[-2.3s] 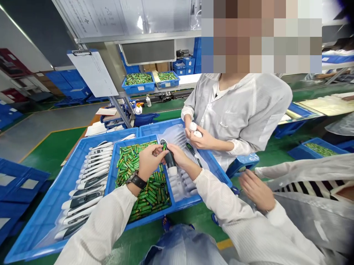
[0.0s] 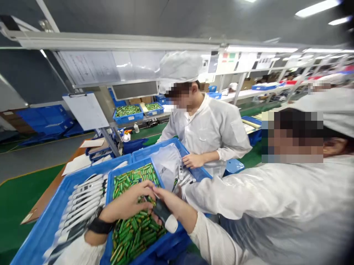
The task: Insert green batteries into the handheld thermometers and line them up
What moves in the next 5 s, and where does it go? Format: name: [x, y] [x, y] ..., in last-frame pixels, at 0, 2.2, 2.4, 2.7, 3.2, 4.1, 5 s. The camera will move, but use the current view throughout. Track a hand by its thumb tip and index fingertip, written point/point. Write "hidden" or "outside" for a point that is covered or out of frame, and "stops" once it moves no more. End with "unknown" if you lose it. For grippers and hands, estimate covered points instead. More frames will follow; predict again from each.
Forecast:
left hand: [153, 204]/[156, 203] [151, 194]/[160, 192] unknown

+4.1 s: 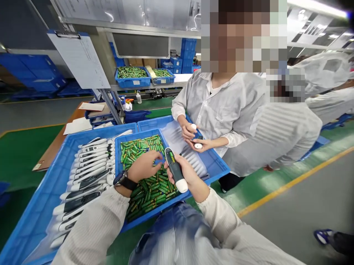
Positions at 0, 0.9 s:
left hand: [160, 162]/[162, 161] [166, 156]/[166, 152]

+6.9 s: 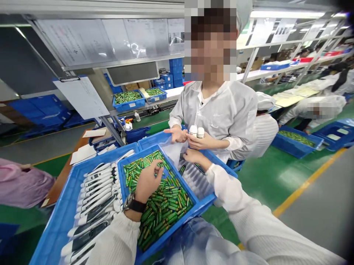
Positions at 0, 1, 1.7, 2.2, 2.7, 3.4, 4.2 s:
grey and white thermometer: hidden [161, 164] [162, 165] [161, 166] [168, 157] [167, 159] [162, 165]
green battery: hidden hidden hidden [154, 160] [164, 148] [162, 151] hidden
left hand: [163, 169]/[163, 164] [153, 164]/[155, 160] [158, 165]/[162, 159] [159, 162]/[148, 153] [165, 174]/[165, 175] [167, 170]/[165, 166] [154, 162]/[153, 160]
right hand: [183, 156]/[185, 158] [163, 164]/[164, 168] [165, 166]/[166, 170] [165, 168]/[165, 172] [171, 158]/[171, 162] [171, 160]/[169, 163] [168, 168]/[165, 169]

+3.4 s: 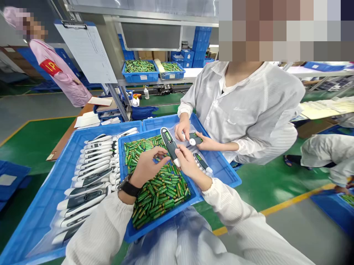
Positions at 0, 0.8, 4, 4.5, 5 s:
grey and white thermometer: [171, 146] [165, 152] hidden hidden hidden
grey and white thermometer: hidden hidden hidden [197, 124] [177, 143]
left hand: [170, 158]/[168, 154] [157, 147]/[156, 144] [169, 167]/[168, 167] [168, 152]/[170, 147] [164, 151]/[164, 145]
right hand: [175, 149]/[172, 151] [170, 157]/[166, 156] [184, 140]/[187, 140] [200, 119]/[204, 123] [182, 128]/[179, 135]

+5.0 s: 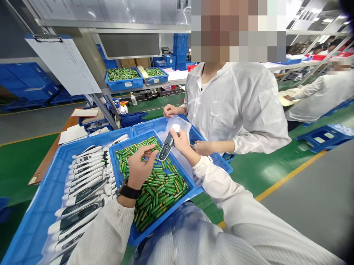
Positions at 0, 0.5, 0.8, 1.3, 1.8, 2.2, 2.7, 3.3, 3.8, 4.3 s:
grey and white thermometer: [168, 143] [165, 149] [166, 149] [167, 149] [167, 148] [163, 145] [167, 145] [169, 145] [176, 147] [174, 147]
green battery: hidden hidden hidden hidden hidden hidden [157, 149] [162, 149] [172, 153] [168, 154]
green battery: hidden hidden hidden hidden hidden hidden [150, 157] [158, 156] [174, 155] [171, 156]
left hand: [157, 153]/[155, 146] [162, 157]/[164, 154] [162, 157]/[164, 153] [160, 159]/[163, 152] [162, 159]/[164, 150] [154, 150]/[152, 149] [160, 154]/[157, 151] [160, 155]/[163, 149] [169, 160]/[173, 154] [170, 158]/[169, 148]
right hand: [170, 129]/[170, 135] [164, 135]/[168, 143] [166, 134]/[170, 144] [166, 137]/[171, 144] [167, 138]/[170, 143] [166, 136]/[167, 140] [169, 136]/[170, 140] [173, 134]/[172, 144] [180, 131]/[177, 138] [182, 133]/[179, 139]

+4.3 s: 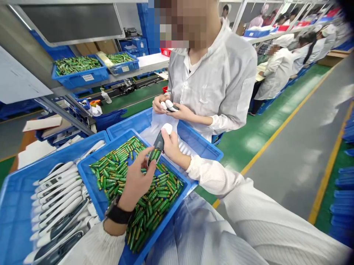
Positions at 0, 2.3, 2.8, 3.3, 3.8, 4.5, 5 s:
grey and white thermometer: hidden hidden [162, 133] [150, 151] [154, 156] [154, 154] [150, 152]
left hand: [156, 160]/[153, 147] [154, 173]/[154, 172] [155, 167]/[157, 163] [133, 156]/[133, 152] [145, 162]/[149, 157] [152, 163]/[158, 160] [154, 161]/[148, 150]
right hand: [163, 127]/[162, 135] [162, 138]/[164, 135] [167, 125]/[168, 121] [148, 134]/[154, 137] [147, 137]/[151, 140] [145, 141]/[153, 145] [146, 138]/[152, 142]

